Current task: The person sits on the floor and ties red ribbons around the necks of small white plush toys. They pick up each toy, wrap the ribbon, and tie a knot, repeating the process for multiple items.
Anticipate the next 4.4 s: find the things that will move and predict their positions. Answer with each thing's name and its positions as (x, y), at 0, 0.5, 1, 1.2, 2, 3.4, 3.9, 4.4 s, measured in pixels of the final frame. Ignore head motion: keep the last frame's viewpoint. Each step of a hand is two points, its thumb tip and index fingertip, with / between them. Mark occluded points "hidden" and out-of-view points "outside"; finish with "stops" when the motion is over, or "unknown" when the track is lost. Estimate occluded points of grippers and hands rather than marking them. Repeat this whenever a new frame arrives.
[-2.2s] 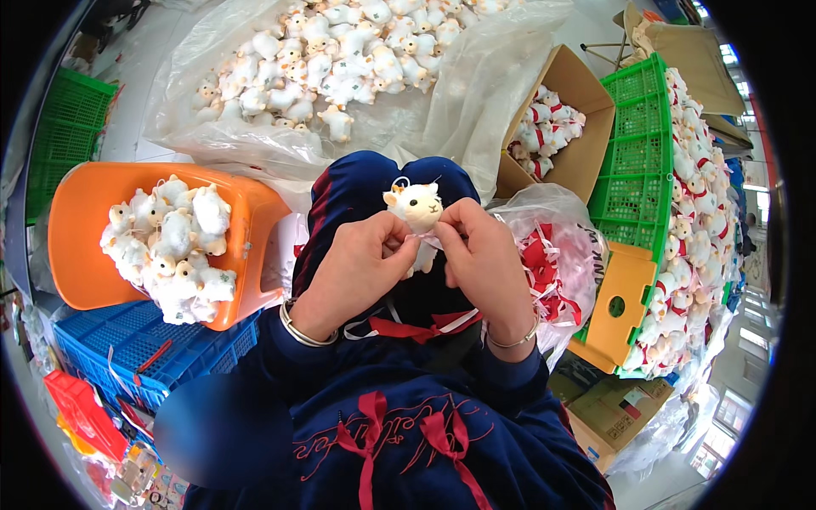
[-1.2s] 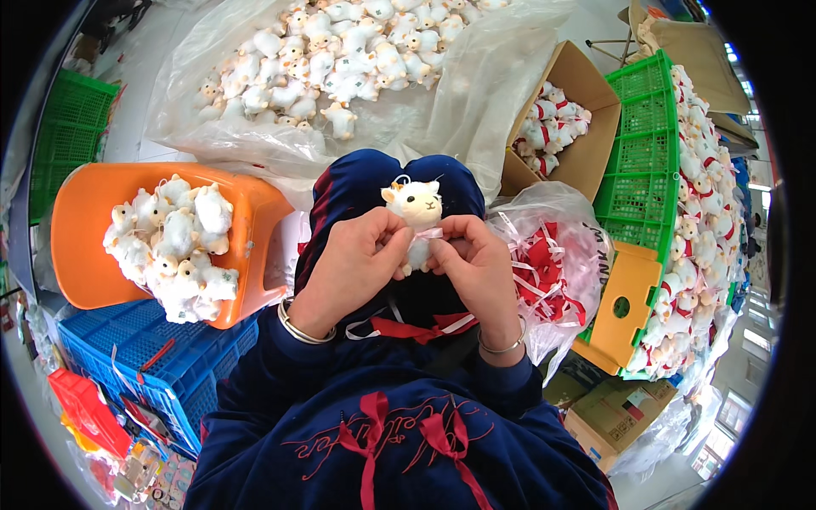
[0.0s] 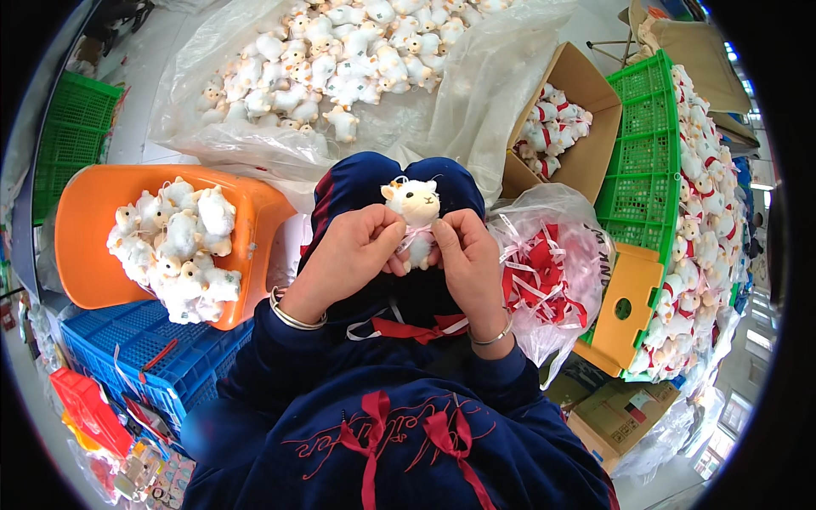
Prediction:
left hand: (405, 226)/(403, 236) (408, 233)/(402, 239) (405, 228)/(399, 234) (405, 227)/(399, 234) (403, 231)/(398, 228) (398, 221)/(376, 222) (400, 245)/(382, 223) (408, 253)/(391, 223)
right hand: (435, 223)/(434, 234) (429, 240)/(430, 225) (430, 223)/(430, 230) (431, 221)/(431, 228) (430, 227)/(430, 230) (399, 252)/(419, 208) (414, 251)/(426, 215) (434, 230)/(438, 217)

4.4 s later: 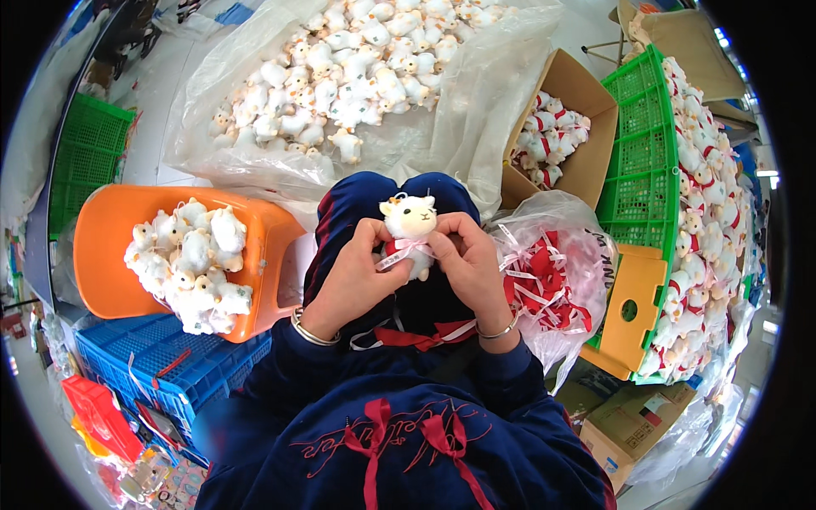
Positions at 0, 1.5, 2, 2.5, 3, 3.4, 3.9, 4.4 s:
white plush lamb: hidden hidden hidden hidden (254, 233) (371, 255) (399, 262) (399, 262)
white plush lamb: hidden hidden hidden hidden (257, 283) (403, 296) (395, 337) (395, 337)
red ribbon with pale ties: (400, 338) (400, 338) (401, 341) (401, 340) (407, 336) (532, 294) (416, 314) (392, 350)
red ribbon with pale ties: (447, 331) (457, 331) (456, 330) (458, 328) (474, 320) (550, 321) (448, 336) (456, 264)
left hand: (405, 264)/(388, 237) (191, 281)/(161, 260) (199, 281)/(158, 261) (173, 274)/(155, 268) (239, 302)/(202, 272) (375, 323)/(366, 302) (394, 313)/(416, 281) (355, 345)/(361, 333)
right hand: (428, 240)/(432, 228) (478, 324)/(477, 315) (463, 306)/(463, 305) (461, 299)/(460, 299) (432, 354)/(430, 333) (542, 329)/(536, 326) (429, 320)/(432, 322) (472, 277)/(466, 294)

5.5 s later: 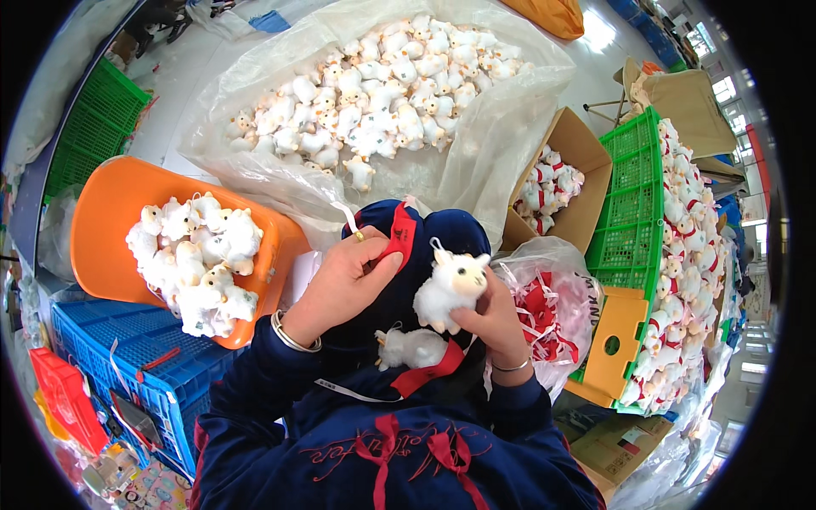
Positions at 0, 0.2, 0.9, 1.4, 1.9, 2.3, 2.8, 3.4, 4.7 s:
white plush lamb: (450, 289) (451, 314) (424, 355) (446, 332) (435, 330) (446, 315) (443, 296) (436, 299) (430, 280)
red ribbon with pale ties: (400, 236) (415, 229) (403, 297) (430, 296) (420, 290) (432, 278) (428, 274) (428, 283) (445, 282)
left hand: (399, 261)/(395, 262) (397, 261)/(399, 257) (411, 288)/(423, 289) (434, 277)/(447, 249) (420, 303)/(439, 281) (411, 280)/(439, 264) (400, 292)/(418, 280) (406, 309)/(422, 289) (422, 322)/(430, 270)
right hand: (450, 314)/(451, 263) (464, 340)/(445, 272) (430, 373)/(424, 331) (434, 360)/(433, 307) (425, 361)/(419, 305) (430, 343)/(428, 289) (431, 319)/(435, 284) (437, 323)/(436, 291) (426, 323)/(431, 308)

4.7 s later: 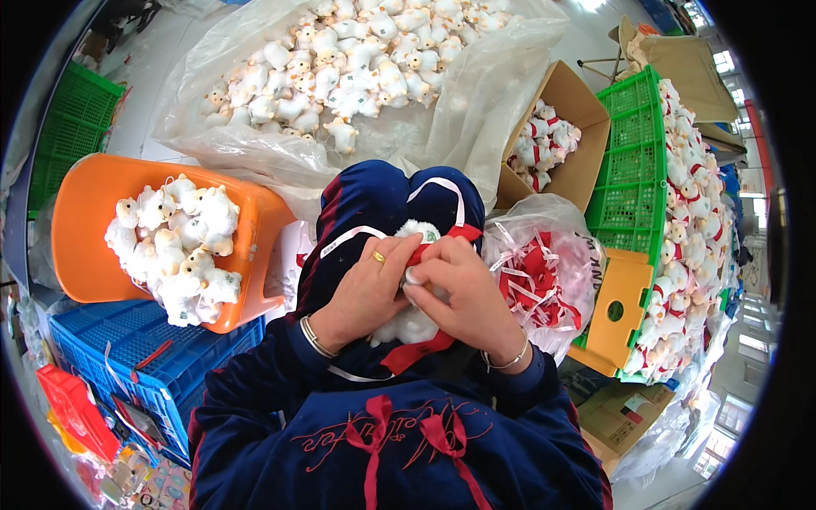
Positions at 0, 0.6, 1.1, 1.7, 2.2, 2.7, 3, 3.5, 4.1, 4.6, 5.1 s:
white plush lamb: (416, 249) (409, 257) (405, 239) (404, 226) (401, 227) (416, 236) (420, 242) (414, 238) (413, 234) (412, 240) (423, 237)
red ribbon with pale ties: (436, 247) (439, 236) (435, 234) (440, 224) (422, 221) (418, 225) (410, 209) (409, 208) (415, 200) (411, 201) (424, 196)
left hand: (414, 291)/(418, 236) (408, 285)/(407, 241) (400, 263)/(390, 235) (391, 241)/(377, 236) (381, 218)/(377, 215) (414, 230)/(415, 224) (428, 224)/(425, 219) (408, 212)/(403, 215) (412, 210)/(412, 204) (426, 193)/(409, 187) (426, 213)/(427, 205)
right hand: (416, 295)/(421, 278) (438, 245)/(431, 233) (439, 228)/(447, 234) (436, 229)/(444, 225) (420, 228)/(424, 220) (426, 233)/(428, 224) (420, 212)/(419, 205) (421, 225)/(427, 215) (428, 214)/(432, 210) (421, 237)/(421, 233) (437, 207)/(436, 208)

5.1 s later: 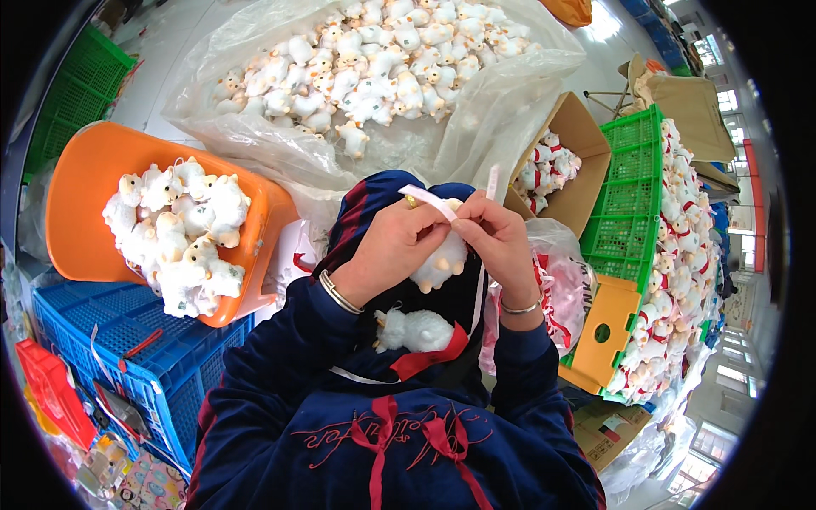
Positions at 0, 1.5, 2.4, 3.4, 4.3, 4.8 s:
red ribbon with pale ties: (445, 210) (448, 218) (440, 233) stops
left hand: (445, 227)/(447, 219) (438, 223)/(439, 218) (432, 241)/(432, 233) (440, 257)/(437, 238) (419, 240)/(422, 230) (425, 242)/(430, 234)
right hand: (457, 222)/(456, 223) (462, 237)/(461, 243) (462, 235)/(463, 238) (472, 219)/(468, 221) (446, 248)/(455, 235) (446, 245)/(455, 235)

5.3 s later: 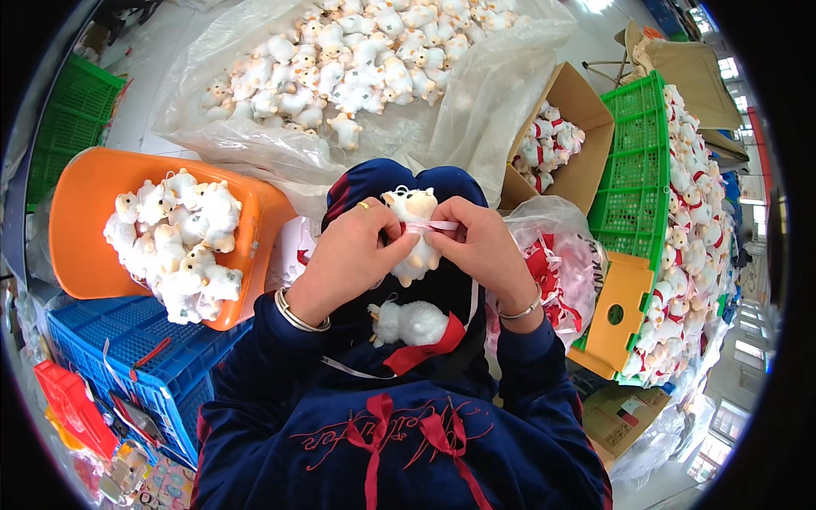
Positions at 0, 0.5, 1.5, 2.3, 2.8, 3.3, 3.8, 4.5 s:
red ribbon with pale ties: (421, 227) (412, 230) (412, 233) (422, 224) (424, 223) (431, 223) (440, 222) (440, 218)
left hand: (408, 237)/(393, 237) (409, 241)/(389, 247) (407, 246)/(399, 257) (412, 230)/(417, 229) (416, 225)/(424, 222) (425, 229)/(432, 229) (426, 227)/(429, 223) (431, 224)/(436, 216)
right hand: (429, 233)/(436, 226) (435, 225)/(436, 225) (427, 230)/(433, 229) (430, 216)/(452, 221) (433, 227)/(430, 218) (436, 224)/(440, 219) (445, 219)/(451, 219) (446, 217)/(449, 220)

